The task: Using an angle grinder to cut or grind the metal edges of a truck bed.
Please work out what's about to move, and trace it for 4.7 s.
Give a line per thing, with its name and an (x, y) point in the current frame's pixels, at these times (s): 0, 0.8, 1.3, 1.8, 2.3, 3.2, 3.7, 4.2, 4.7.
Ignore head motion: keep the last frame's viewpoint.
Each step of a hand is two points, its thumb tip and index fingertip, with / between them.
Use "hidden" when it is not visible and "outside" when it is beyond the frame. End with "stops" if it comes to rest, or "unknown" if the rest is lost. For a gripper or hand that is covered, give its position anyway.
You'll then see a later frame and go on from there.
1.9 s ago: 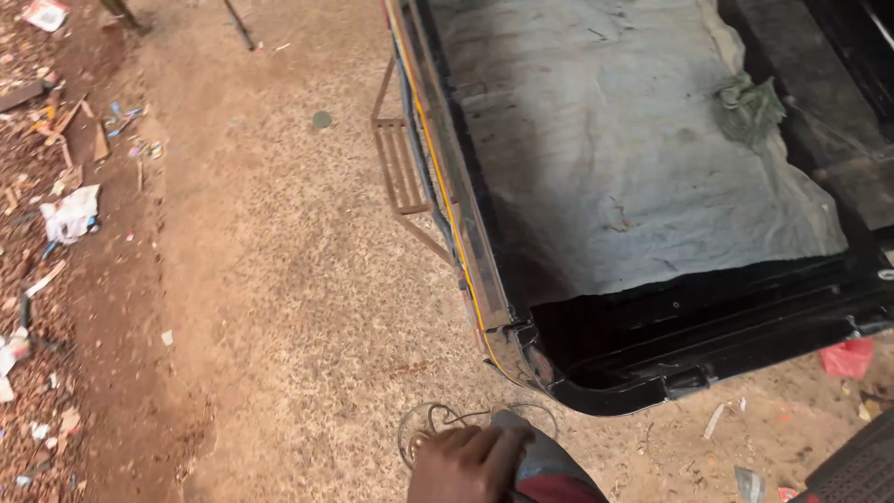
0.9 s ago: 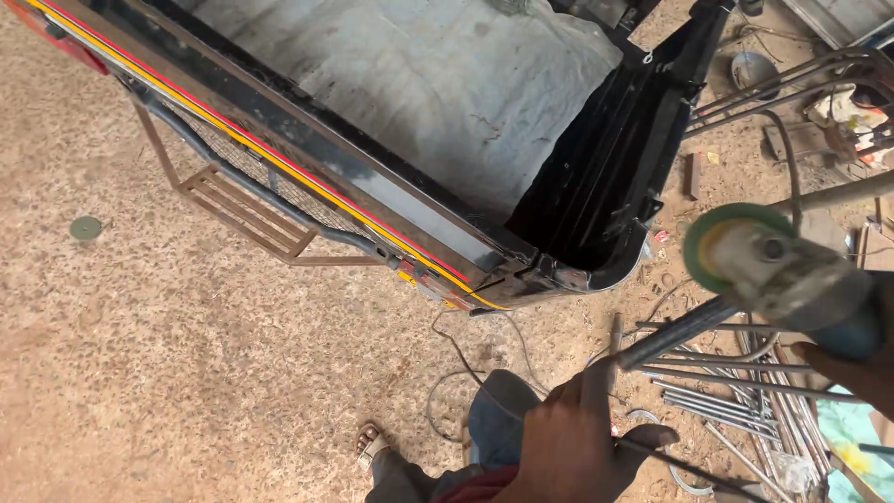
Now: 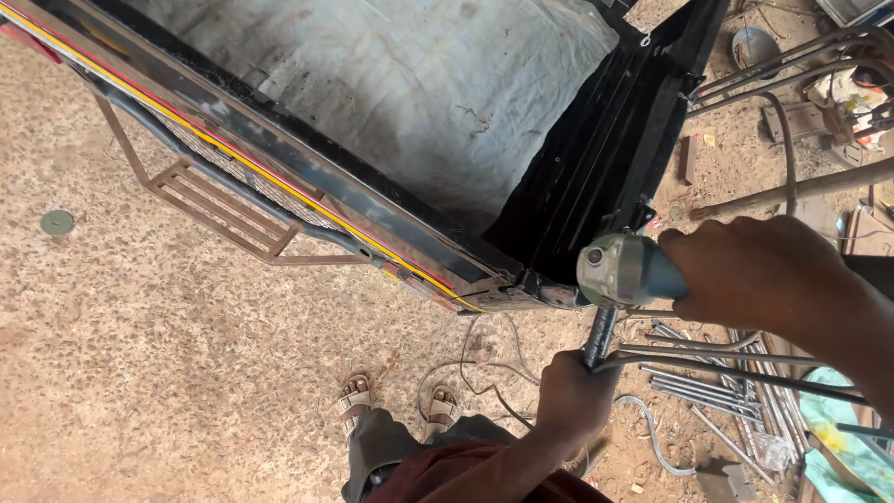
angle grinder with green disc: (636, 271) (623, 268) (617, 265) (612, 264) (619, 267) (643, 310) (640, 315) (629, 315) (628, 327)
left hand: (620, 355)/(606, 393) (610, 352)/(604, 391) (612, 353)/(606, 394) (607, 351)/(602, 391) (603, 354)/(600, 390) (597, 390)/(588, 410) (593, 397)/(584, 412) (592, 396)/(589, 418) (598, 410)/(597, 429)
right hand: (688, 311)/(687, 268) (675, 307)/(678, 274) (669, 302)/(671, 271) (658, 299)/(663, 268) (661, 308)/(673, 268) (673, 368)/(698, 319) (667, 386)/(699, 333) (663, 384)/(686, 327) (667, 401)/(685, 345)

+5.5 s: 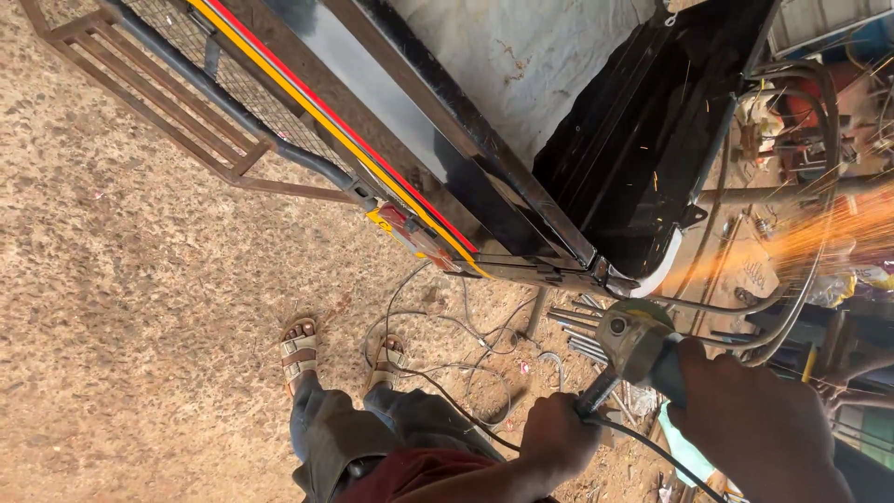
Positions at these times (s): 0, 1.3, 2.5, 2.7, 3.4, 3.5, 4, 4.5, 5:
angle grinder with green disc: (647, 349) (726, 352) (695, 201) (691, 198) (686, 189) (679, 189) (676, 194) (686, 212) (735, 212)
left hand: (596, 411)/(584, 425) (644, 411)/(628, 418) (701, 289)/(697, 318) (701, 287)/(697, 316) (716, 279)/(718, 307) (715, 278)/(716, 305) (715, 280)/(718, 308) (707, 295)/(706, 321) (723, 284)/(707, 306)
right hand: (677, 416)/(698, 362) (755, 429)/(778, 379) (758, 220)/(737, 190) (760, 215)/(738, 189) (752, 192)/(739, 164) (745, 191)/(726, 159) (733, 187)/(711, 158) (752, 224)/(739, 195) (790, 245)/(774, 208)

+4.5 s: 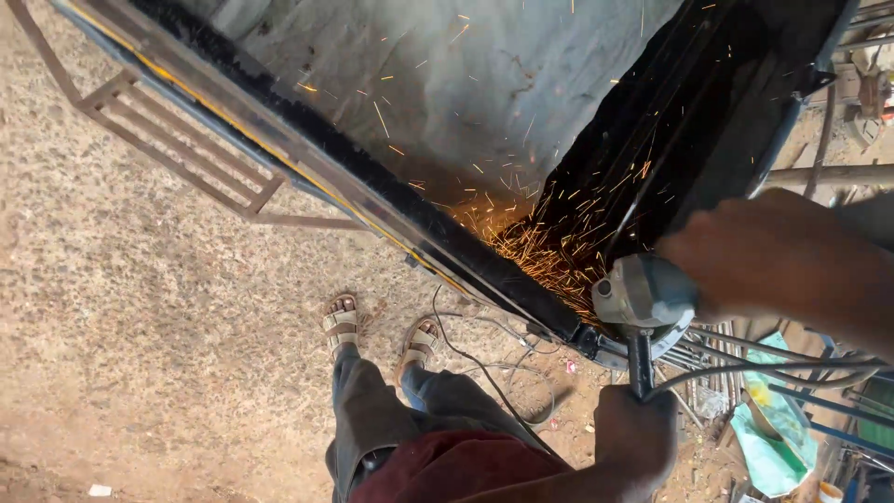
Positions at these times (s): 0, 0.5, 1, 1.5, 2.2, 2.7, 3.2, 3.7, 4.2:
angle grinder with green disc: (645, 292) (707, 294) (710, 300) (707, 290) (694, 289) (669, 282) (656, 285) (694, 296) (715, 295)
left hand: (667, 396)/(662, 430) (680, 394)/(660, 417) (671, 387)/(656, 414) (667, 377)/(653, 408) (665, 391)/(656, 422) (661, 382)/(650, 415) (655, 385)/(648, 408) (667, 392)/(658, 424) (683, 389)/(668, 423)
right hand: (720, 321)/(711, 277) (772, 347)/(763, 288) (756, 351)/(753, 299) (772, 345)/(788, 321) (752, 339)/(763, 306) (733, 317)/(713, 268) (716, 315)/(701, 271) (757, 354)/(756, 313) (778, 359)/(782, 312)

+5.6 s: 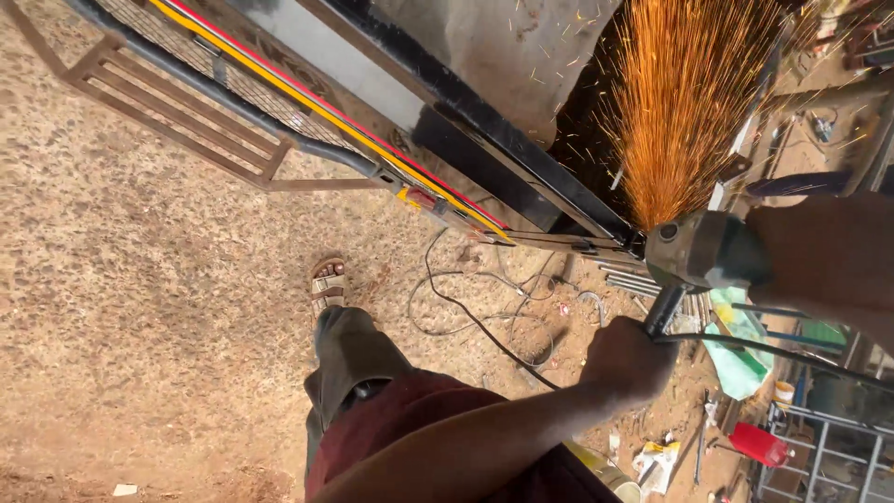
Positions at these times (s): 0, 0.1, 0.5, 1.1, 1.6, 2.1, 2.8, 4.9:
angle grinder with green disc: (707, 250) (706, 245) (697, 247) (713, 267) (709, 305) (690, 322) (681, 330) (749, 142)
left hand: (671, 336)/(654, 365) (667, 336)/(651, 365) (654, 341)/(636, 365) (656, 353)/(631, 376) (638, 383)/(621, 393) (630, 393)/(614, 410) (625, 400)/(612, 406) (615, 207)/(611, 192)
right hand: (751, 296)/(769, 258) (757, 297)/(771, 252) (755, 300)/(752, 249) (765, 326)/(775, 268) (751, 371)/(775, 319) (730, 396)/(746, 346) (715, 394)/(739, 333) (777, 153)/(721, 138)

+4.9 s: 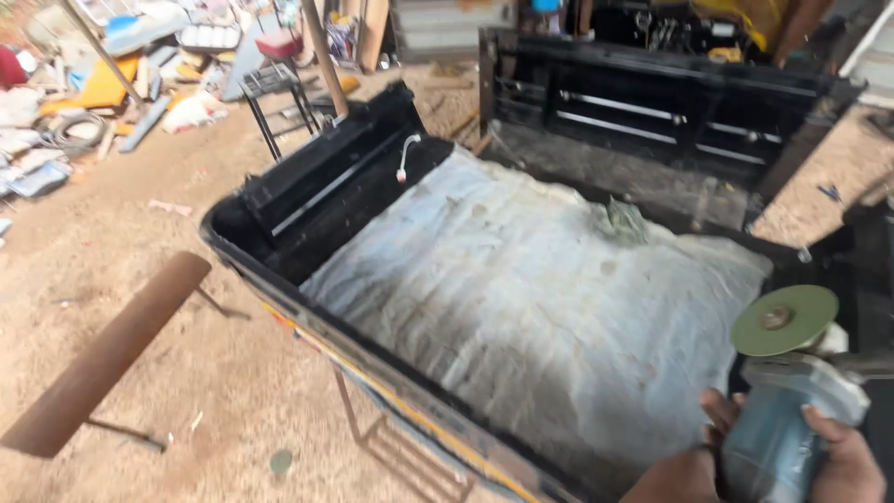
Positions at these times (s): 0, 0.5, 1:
right hand: (799, 409)/(753, 407) (578, 334)/(575, 343) (501, 326)/(507, 335)

